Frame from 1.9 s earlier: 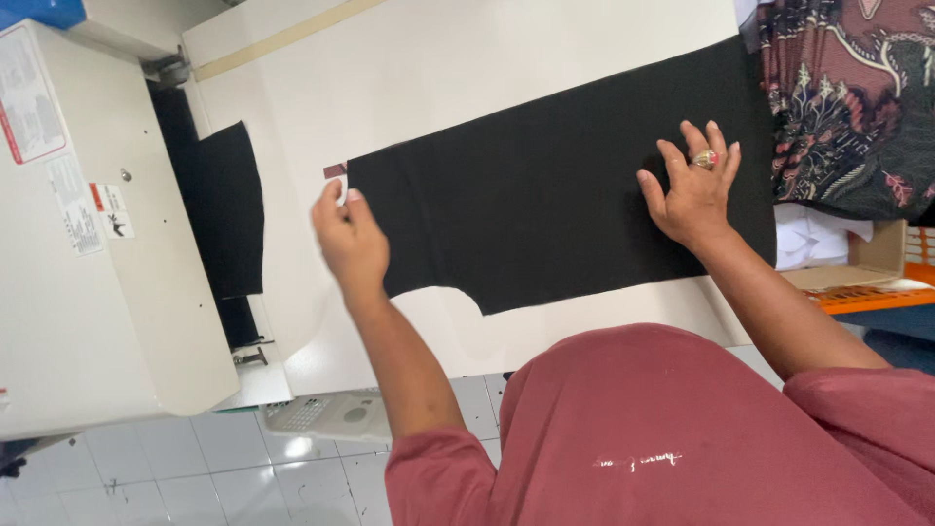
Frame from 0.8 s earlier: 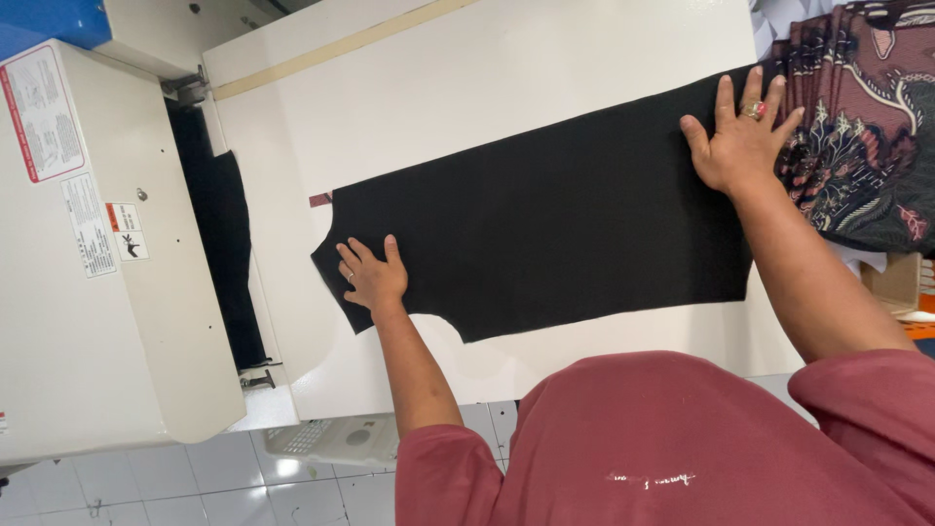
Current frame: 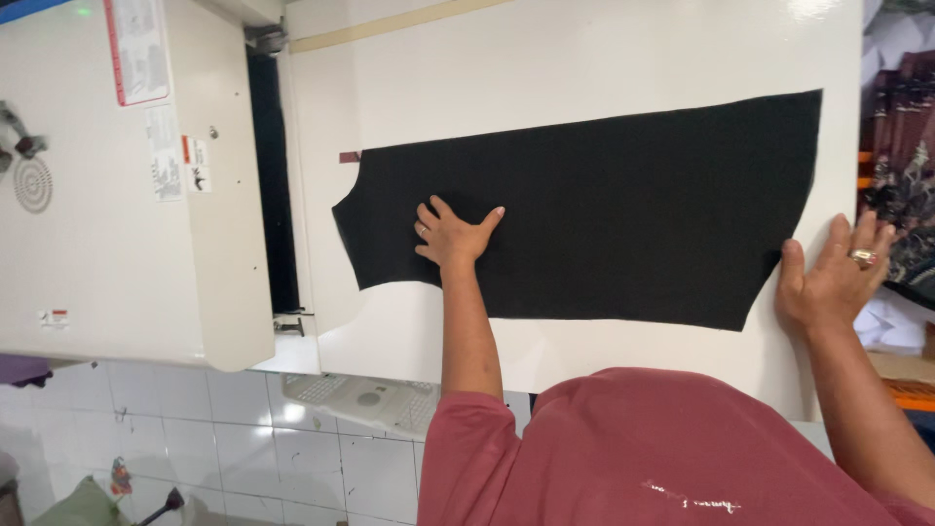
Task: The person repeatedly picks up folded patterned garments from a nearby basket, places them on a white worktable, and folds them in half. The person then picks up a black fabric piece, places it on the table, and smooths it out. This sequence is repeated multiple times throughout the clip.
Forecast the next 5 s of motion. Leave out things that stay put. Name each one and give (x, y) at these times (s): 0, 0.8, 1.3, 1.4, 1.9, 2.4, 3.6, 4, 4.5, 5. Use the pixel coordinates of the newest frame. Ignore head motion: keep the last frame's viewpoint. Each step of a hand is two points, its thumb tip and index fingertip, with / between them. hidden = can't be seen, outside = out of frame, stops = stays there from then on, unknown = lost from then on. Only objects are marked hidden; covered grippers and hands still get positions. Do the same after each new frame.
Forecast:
black-backed garment panel: (577, 219) (510, 176) (492, 171) (488, 169) (474, 167) (449, 163) (492, 163) (459, 179) stops
black-backed patterned garment panel: (909, 168) (909, 168) (909, 168) (909, 168) (909, 168) (909, 168) (909, 168) outside outside (760, 244)
left hand: (502, 214)/(430, 200) (442, 177)/(375, 168) (451, 182)/(380, 174) (447, 181)/(377, 173) (429, 179)/(361, 172) (487, 156)/(427, 127) (611, 270)/(554, 229) (612, 288)/(561, 242) (614, 288)/(569, 238) (672, 274)/(676, 253)
right hand: (792, 250)/(845, 223) (807, 245)/(848, 236) (806, 247)/(839, 238) (805, 248)/(827, 245) (805, 252)/(808, 257) (803, 254)/(808, 260) (805, 247)/(854, 225) (873, 198)/(900, 195) (933, 165)/(934, 148) (770, 201)/(773, 183)

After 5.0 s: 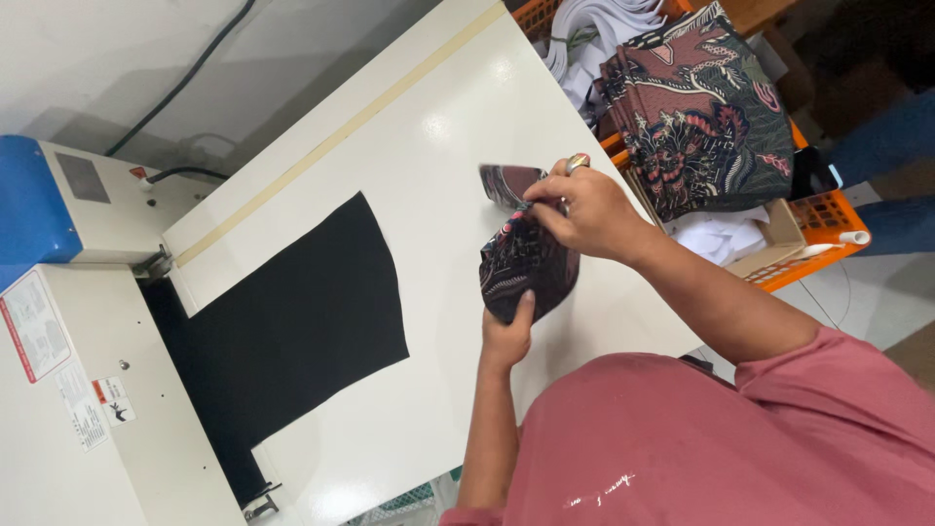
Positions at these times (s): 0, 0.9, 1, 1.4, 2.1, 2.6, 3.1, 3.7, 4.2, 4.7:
black-backed patterned garment panel: (529, 251) (488, 249) (498, 248) (495, 250) (505, 235) (492, 258) (501, 255) (496, 247) (478, 253) (460, 264)
left hand: (530, 292)/(528, 273) (465, 276)/(462, 258) (470, 280)/(464, 254) (484, 289)/(470, 258) (466, 296)/(433, 283) (517, 254)/(524, 256) (343, 369)/(336, 371) (410, 331)/(372, 341) (395, 332)/(359, 341) (383, 335)/(348, 343)
right hand: (536, 213)/(530, 200) (519, 287)/(525, 261) (510, 313)/(515, 275) (510, 298)/(509, 289) (601, 213)/(600, 222) (562, 234)/(557, 244) (649, 177)/(653, 189) (666, 177)/(679, 183) (652, 193)/(670, 179) (527, 222)/(528, 212)

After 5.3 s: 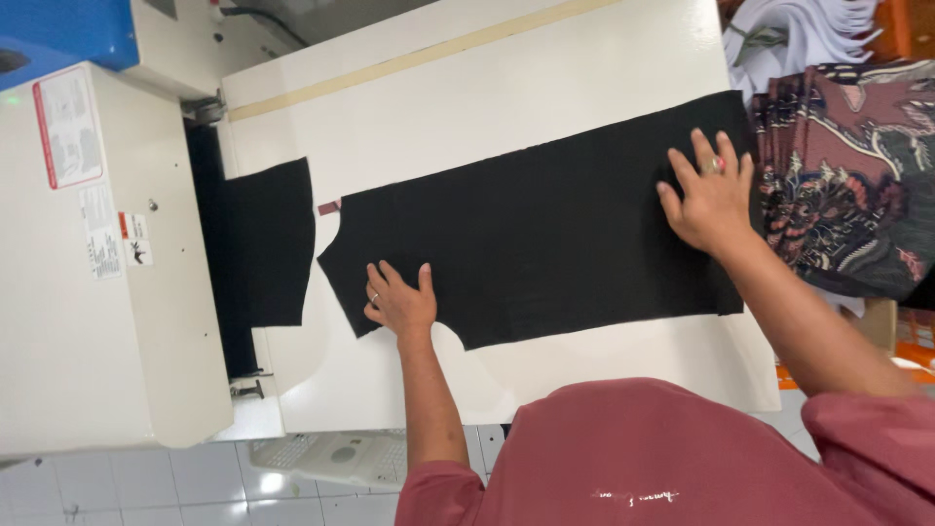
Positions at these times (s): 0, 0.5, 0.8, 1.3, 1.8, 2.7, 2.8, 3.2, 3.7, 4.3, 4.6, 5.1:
black-backed patterned garment panel: (541, 234) (533, 246) (531, 234) (521, 225) (507, 219) (466, 219) (464, 219) (452, 216) (427, 215) (412, 215) stops
left hand: (426, 267)/(383, 264) (441, 254)/(390, 252) (472, 241)/(401, 230) (444, 223)/(382, 221) (424, 217)/(369, 217) (395, 216)/(344, 218) (393, 215)/(341, 217) (381, 213)/(331, 216) (361, 214)/(313, 218) (345, 216)/(298, 220) (343, 217)/(294, 221) (339, 219)/(286, 222)
right hand: (663, 188)/(676, 152) (695, 270)/(724, 234) (712, 285)/(749, 254) (716, 284)/(746, 258) (722, 285)/(755, 265) (735, 281)/(766, 263) (736, 280)/(767, 262) (734, 279)/(768, 259) (730, 276)/(767, 258) (740, 270)/(776, 253) (747, 272)/(784, 256) (749, 281)/(784, 266)

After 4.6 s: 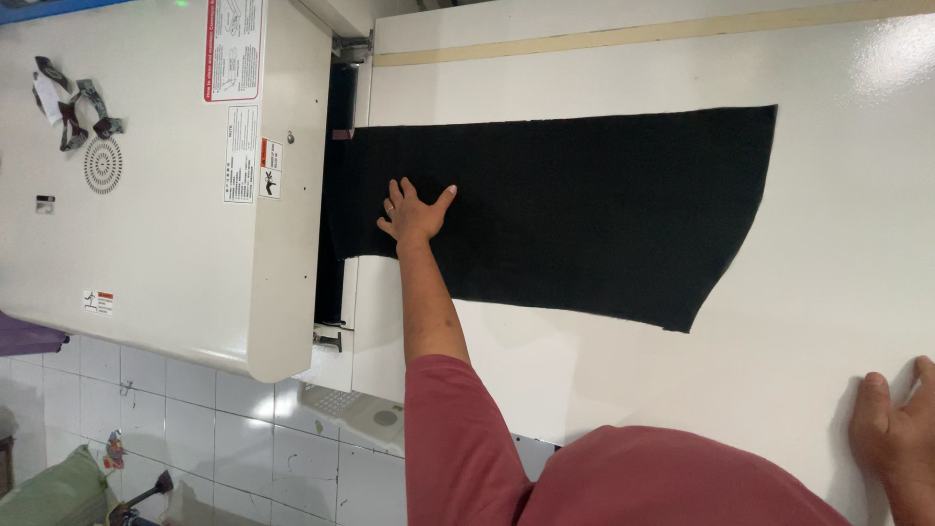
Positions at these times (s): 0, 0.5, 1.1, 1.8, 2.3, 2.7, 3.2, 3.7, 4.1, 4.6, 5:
black-backed patterned garment panel: (544, 213) (537, 210) (604, 207) (605, 214) (667, 279) stops
black-backed patterned garment panel: hidden hidden outside outside outside outside (757, 353) (760, 341) (748, 334) (783, 310) (765, 307)
left hand: (455, 191)/(405, 180) (451, 192)/(397, 180) (599, 271)/(554, 215) (615, 314)/(574, 252) (687, 356)/(662, 276) (783, 343)/(782, 326) (644, 298)/(643, 300) (657, 276)/(644, 270) (676, 258)/(670, 255) (692, 316)/(662, 283) (570, 274)/(553, 251)
right hand: (877, 380)/(928, 377) (877, 392)/(924, 389) outside outside outside outside (764, 271)/(770, 271) (647, 367)/(686, 323) (706, 311)/(708, 303) (857, 282)/(877, 249) (903, 274)/(918, 245)

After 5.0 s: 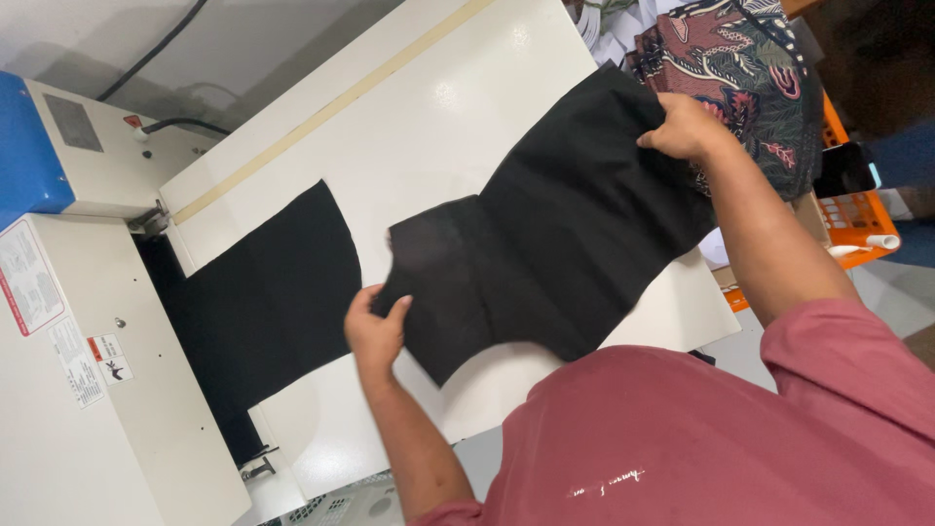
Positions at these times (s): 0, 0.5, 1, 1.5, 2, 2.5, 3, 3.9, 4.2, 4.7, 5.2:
black-backed patterned garment panel: (548, 234) (481, 251) (473, 253) (464, 253) (469, 251) (483, 237) (478, 238) (467, 228) (464, 228) (470, 223) (451, 228)
left hand: (410, 300)/(387, 290) (292, 369)/(273, 366) (281, 364)/(258, 363) (276, 359)/(260, 357) (316, 316)/(285, 314) (384, 296)/(347, 298) (386, 286)/(344, 291) (375, 279)/(330, 287) (374, 278)/(327, 285) (401, 268)/(348, 276) (386, 270)/(331, 281)
right hand: (637, 144)/(635, 118) (624, 128)/(630, 113) (604, 120)/(614, 88) (564, 159)/(574, 116) (573, 163)/(586, 120) (573, 196)/(585, 150) (581, 210)/(594, 164) (585, 222)/(598, 178) (608, 230)/(636, 176) (633, 235)/(668, 188) (657, 224)/(685, 192)

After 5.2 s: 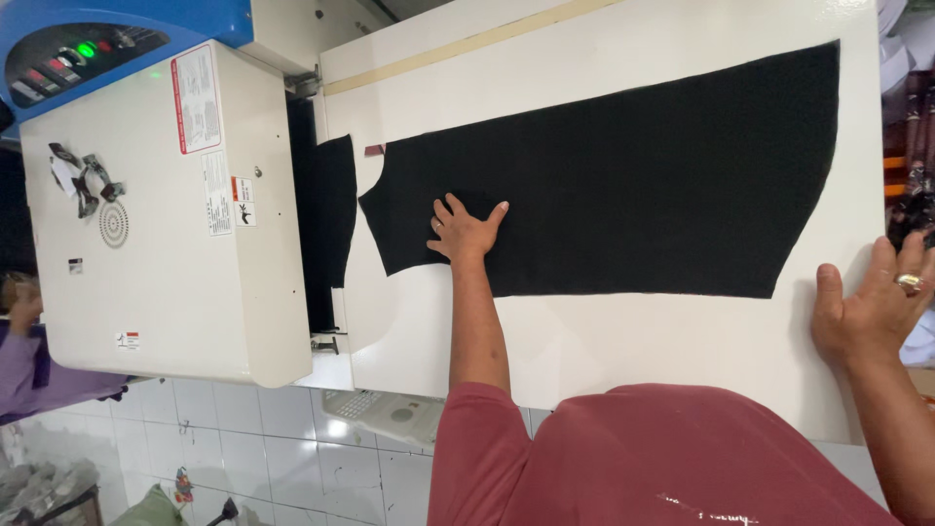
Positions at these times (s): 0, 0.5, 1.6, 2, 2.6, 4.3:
black-backed patterned garment panel: (599, 190) (581, 182) (553, 178) (543, 176) (520, 179) (474, 184)
left hand: (507, 206)/(448, 195) (489, 199)/(430, 191) (465, 195)/(409, 187) (454, 194)/(399, 187) (440, 196)/(385, 190) (640, 140)/(590, 77)
right hand: (830, 274)/(888, 253) (839, 277)/(893, 259) (857, 279)/(904, 260) (866, 277)/(916, 267) (877, 281)/(905, 287) (862, 287)/(923, 276)

